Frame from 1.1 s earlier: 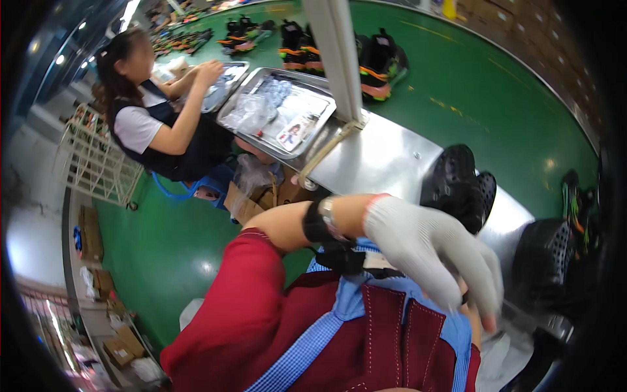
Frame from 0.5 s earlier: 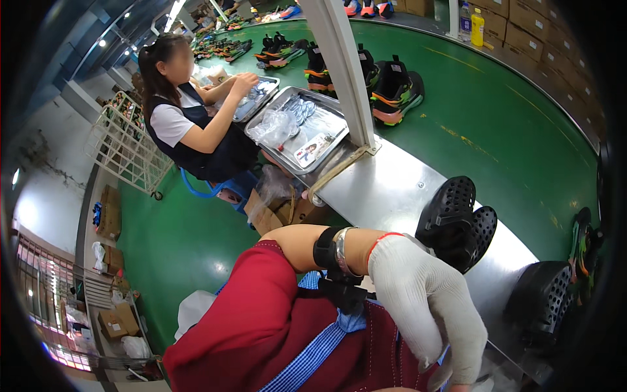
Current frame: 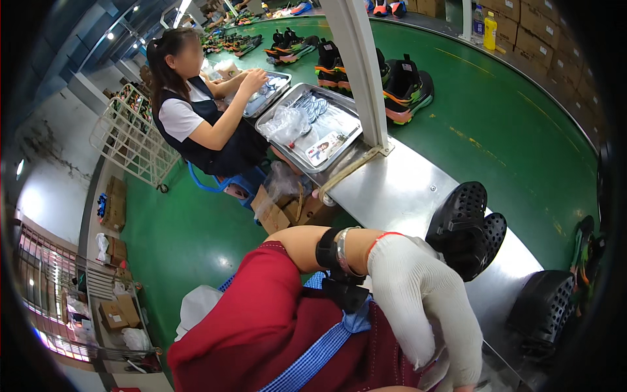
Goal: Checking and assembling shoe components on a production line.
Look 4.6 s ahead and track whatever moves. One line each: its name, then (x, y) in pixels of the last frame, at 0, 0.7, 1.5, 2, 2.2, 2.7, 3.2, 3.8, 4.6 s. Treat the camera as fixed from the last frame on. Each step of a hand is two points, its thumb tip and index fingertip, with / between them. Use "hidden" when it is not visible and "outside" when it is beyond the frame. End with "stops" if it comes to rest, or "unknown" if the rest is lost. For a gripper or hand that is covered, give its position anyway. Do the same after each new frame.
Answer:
left hand: (421, 369)/(455, 387) (465, 189)/(477, 188) (454, 171)/(452, 159) (453, 160)/(452, 156) (449, 151)/(449, 149) (444, 147)/(442, 150) (438, 146)/(437, 148) (434, 145)/(435, 142) (430, 143)/(430, 133)

